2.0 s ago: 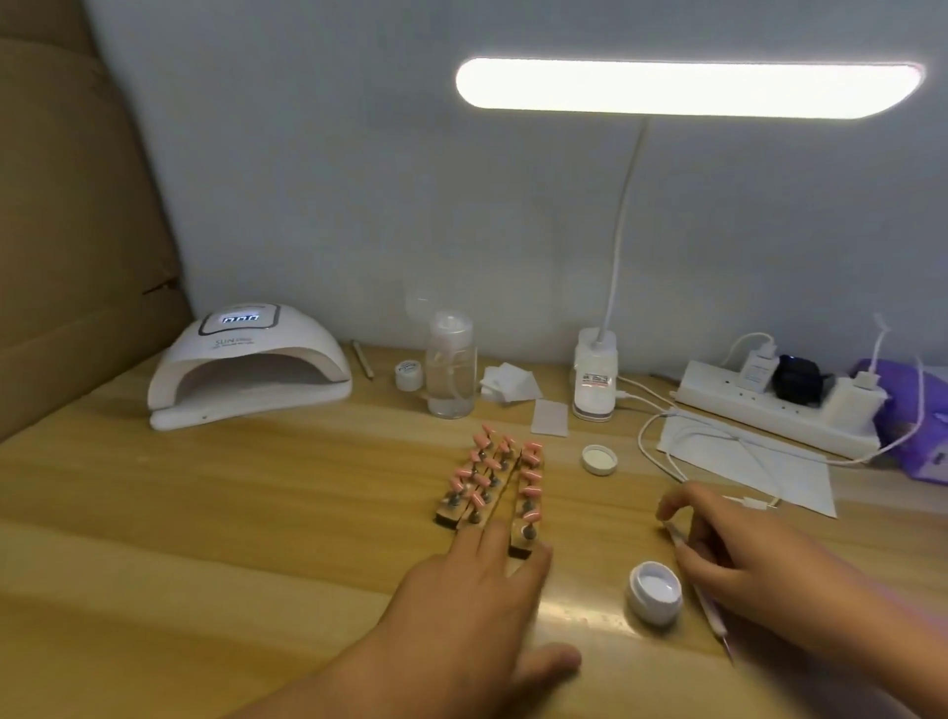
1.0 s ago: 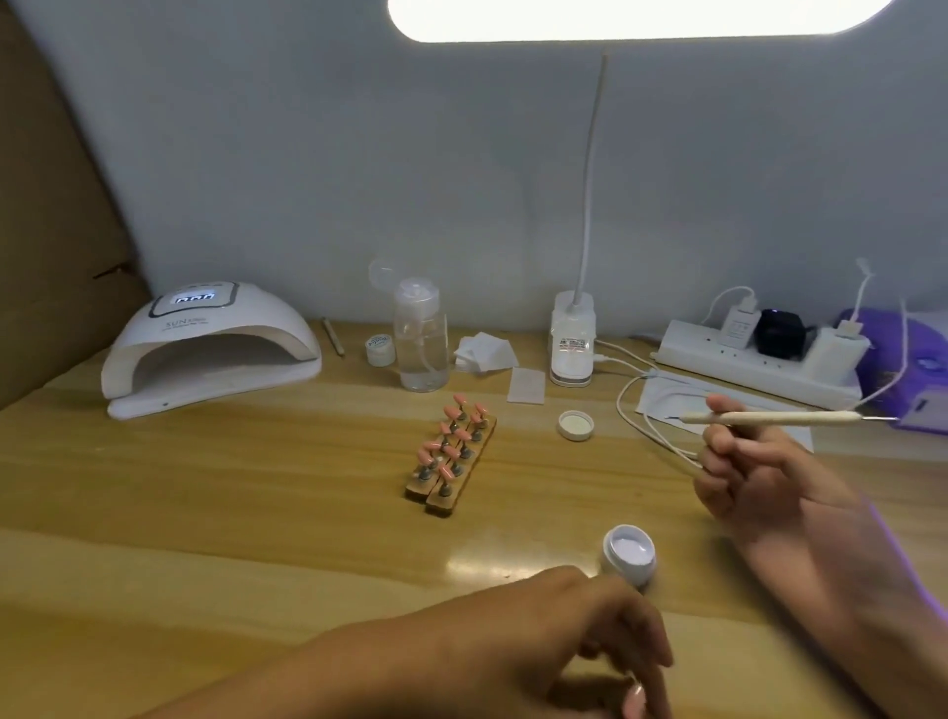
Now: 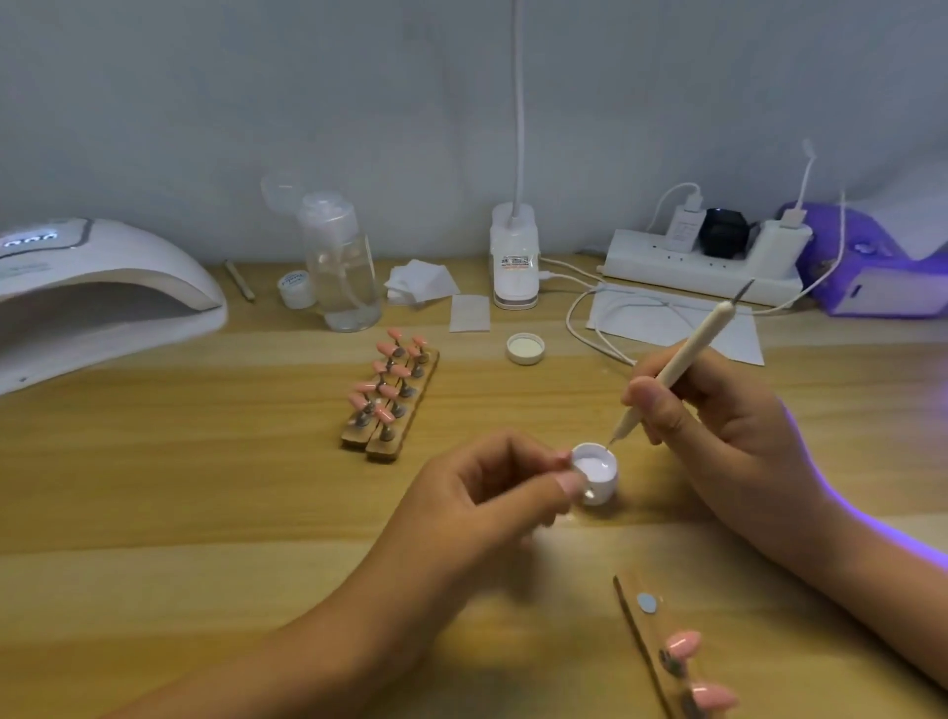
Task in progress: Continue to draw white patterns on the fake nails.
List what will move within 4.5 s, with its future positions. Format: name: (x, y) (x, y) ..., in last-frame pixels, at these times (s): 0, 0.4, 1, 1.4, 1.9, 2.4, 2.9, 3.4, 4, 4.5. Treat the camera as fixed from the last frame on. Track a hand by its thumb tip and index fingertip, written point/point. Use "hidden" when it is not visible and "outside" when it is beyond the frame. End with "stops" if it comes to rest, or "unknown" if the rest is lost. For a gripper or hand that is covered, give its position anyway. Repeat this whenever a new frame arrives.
cream double-ended dotting tool: (681, 360) (649, 386) (721, 340) (801, 453) (772, 459) stops
pink fake nail on metal stand: (572, 467) (558, 437) (562, 436) (612, 494) (622, 505) stops
left hand: (597, 500)/(584, 488) (560, 469)/(564, 444) (568, 467)/(585, 451) (612, 518)/(624, 512) (617, 530)/(625, 524) stops
right hand: (637, 390)/(624, 397) (608, 415)/(599, 417) (653, 389)/(674, 369) (689, 433)/(712, 436) (664, 443)/(704, 464) (665, 449)/(707, 467) (664, 448)/(703, 468) (663, 452)/(705, 470) (645, 465)/(706, 472) (646, 458)/(705, 465)

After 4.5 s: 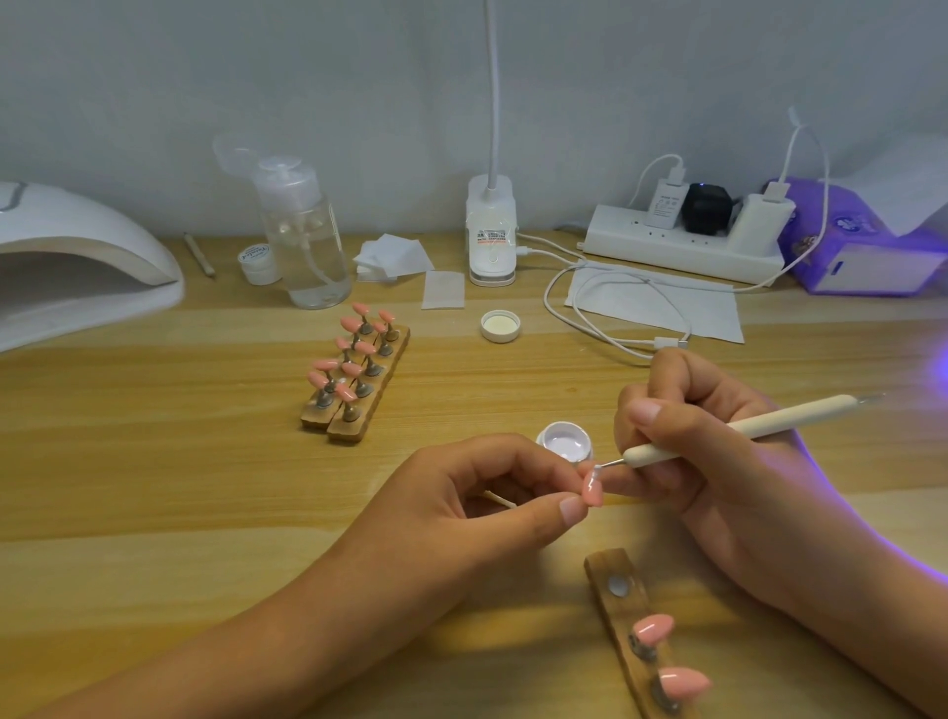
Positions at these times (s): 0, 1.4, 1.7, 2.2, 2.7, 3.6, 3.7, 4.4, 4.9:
cream double-ended dotting tool: (744, 430) (733, 377) (726, 324) (648, 366) (631, 377) (758, 379) (753, 388) (739, 414) (738, 418)
pink fake nail on metal stand: (592, 488) (583, 472) (568, 451) (516, 407) (553, 444) (556, 444) (569, 455) (579, 473) (579, 474)
left hand: (586, 513)/(600, 506) (575, 503)/(599, 485) (577, 484)/(585, 468) (531, 419)/(535, 429) (570, 485)/(547, 468) (564, 472)/(572, 461) (572, 479)/(585, 474) (579, 495)/(593, 489) (578, 500)/(595, 488)
right hand: (616, 434)/(679, 440) (659, 367)/(621, 352) (645, 366)/(621, 358) (577, 398)/(583, 401) (579, 413)/(570, 417) (654, 384)/(669, 383) (642, 404)/(678, 412) (645, 430)/(675, 436) (641, 430)/(675, 435)

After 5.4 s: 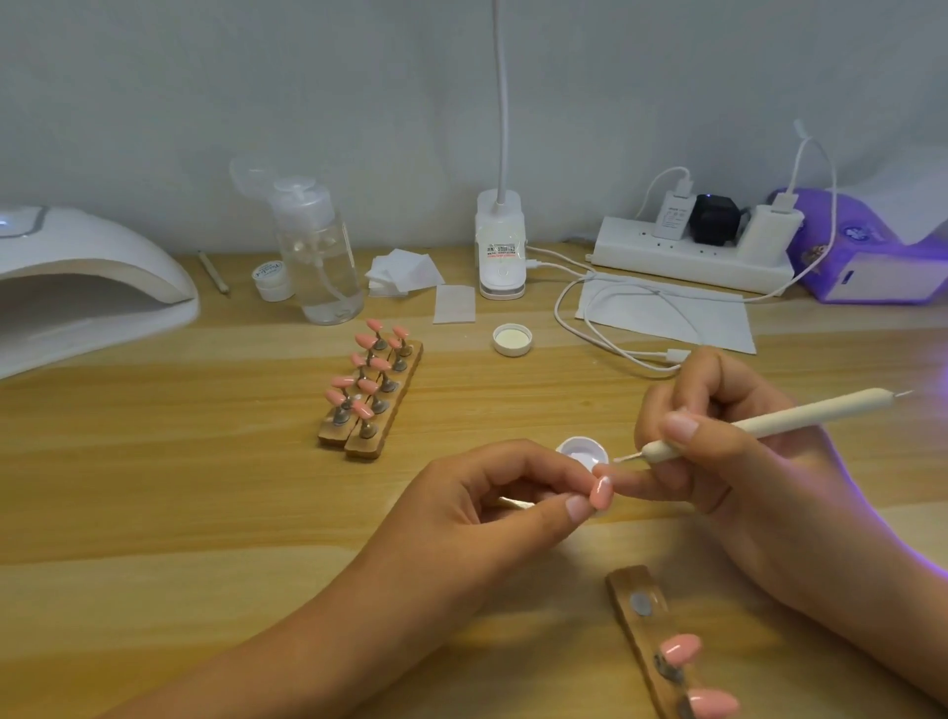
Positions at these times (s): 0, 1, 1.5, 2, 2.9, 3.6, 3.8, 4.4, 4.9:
cream double-ended dotting tool: (767, 424) (692, 382) (669, 382) (647, 394) (798, 426) (767, 442) (769, 442) (765, 445) (759, 447)
pink fake nail on metal stand: (601, 492) (540, 411) (538, 416) (548, 426) (600, 475) stops
left hand: (602, 508)/(612, 501) (554, 436)/(553, 412) (540, 452)/(555, 426) (549, 459)/(568, 438) (585, 491)/(603, 493) (607, 530)/(610, 513) (603, 525)/(607, 508) stops
right hand: (663, 434)/(695, 440) (607, 405)/(607, 395) (604, 409)/(602, 418) (588, 421)/(591, 424) (693, 386)/(709, 424) (653, 407)/(708, 445) (653, 409)/(711, 445) (654, 410)/(704, 446) (646, 412)/(698, 452)

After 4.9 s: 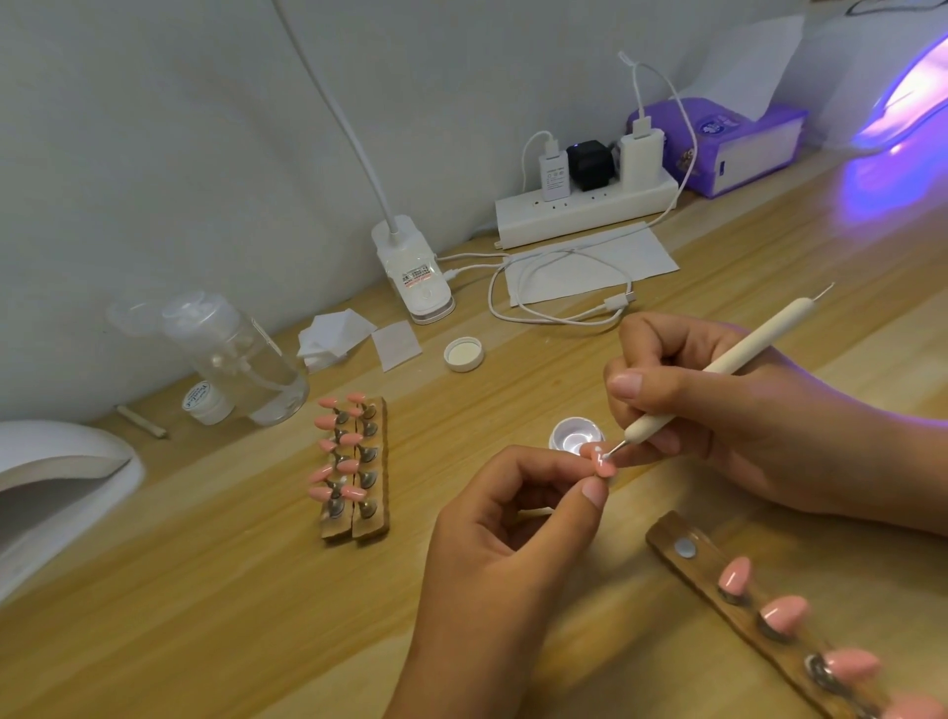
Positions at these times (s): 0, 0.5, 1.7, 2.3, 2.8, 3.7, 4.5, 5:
cream double-ended dotting tool: (720, 369) (721, 371) (723, 369) (654, 322) (625, 361) (699, 342) (698, 356) (697, 354)
pink fake nail on metal stand: (601, 463) (602, 462) (604, 463) (547, 436) (531, 434) (585, 459) stops
left hand: (619, 504)/(622, 488) (618, 500)/(620, 485) (621, 501)/(620, 486) (569, 473)/(565, 445) (556, 470)/(545, 445) (620, 497)/(601, 482) stops
right hand: (612, 380)/(672, 396) (612, 384)/(672, 398) (612, 383)/(671, 396) (590, 374)/(577, 362) (582, 411)/(579, 415) (639, 385)/(635, 390) (640, 401)/(640, 404) (643, 404)/(643, 404)

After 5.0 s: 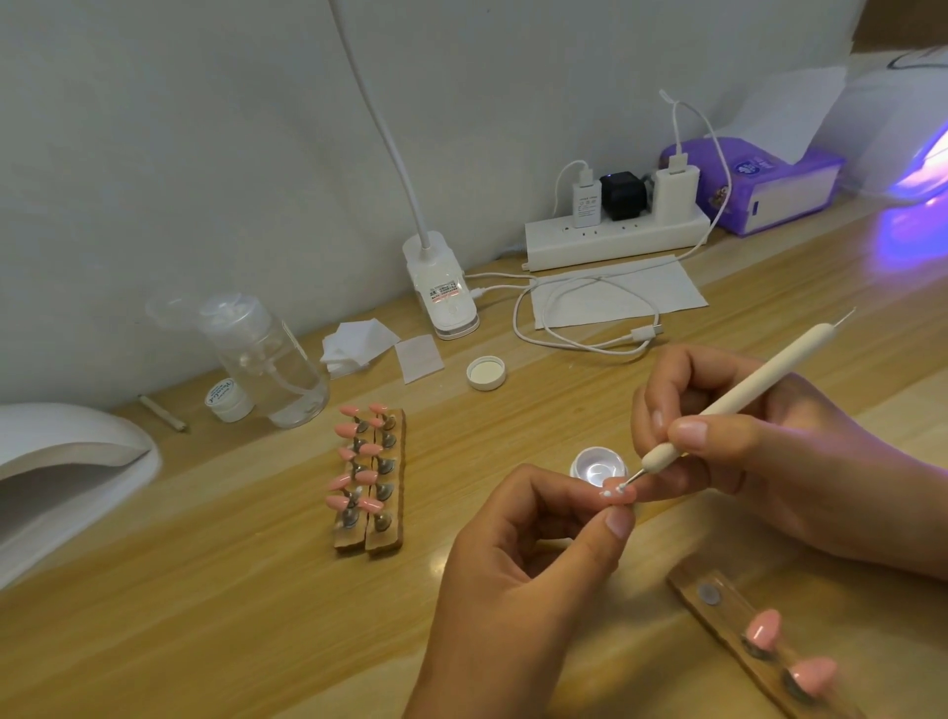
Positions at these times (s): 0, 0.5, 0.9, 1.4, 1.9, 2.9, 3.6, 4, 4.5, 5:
cream double-ended dotting tool: (738, 397) (739, 392) (689, 328) (641, 395) (694, 336) (711, 386) (715, 385) (715, 388) (717, 388) (719, 359)
pink fake nail on metal stand: (616, 494) (617, 493) (557, 464) (554, 462) (571, 471) (617, 503) stops
left hand: (653, 542)/(636, 521) (656, 541)/(638, 520) (601, 496)/(580, 479) (589, 503)/(576, 477) (607, 502)/(590, 491) (654, 538)/(629, 522) (644, 534)/(634, 526) stops
right hand: (678, 443)/(678, 443) (674, 429)/(670, 429) (645, 378)/(615, 366) (612, 439)/(594, 433) (636, 404)/(635, 392) (662, 447)/(670, 440) (666, 446)/(674, 440) (666, 448)/(674, 441) (670, 449)/(678, 442) (641, 402)/(656, 395)

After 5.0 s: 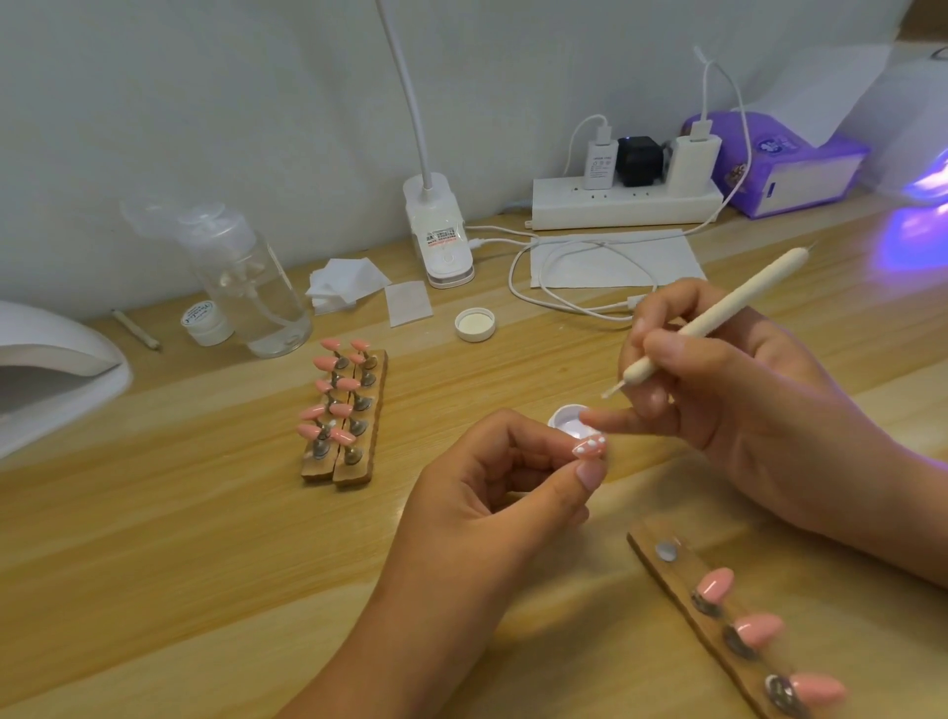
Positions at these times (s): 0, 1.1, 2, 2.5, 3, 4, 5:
cream double-ended dotting tool: (715, 316) (664, 367) (782, 395) (783, 405) (781, 408) (780, 408) (718, 305)
pink fake nail on metal stand: (590, 446) (534, 404) (587, 443) (589, 445) (589, 445) (588, 445) (678, 536)
left hand: (613, 479)/(604, 470) (565, 441)/(553, 411) (616, 481)/(606, 463) (620, 481)/(612, 468) (623, 485)/(609, 466) (615, 484)/(609, 466) (710, 600)/(716, 593)
right hand: (629, 354)/(646, 349) (600, 404)/(595, 415) (647, 401)/(668, 386) (643, 414)/(679, 404) (641, 418)/(676, 407) (641, 422)/(677, 410) (622, 343)/(604, 343)

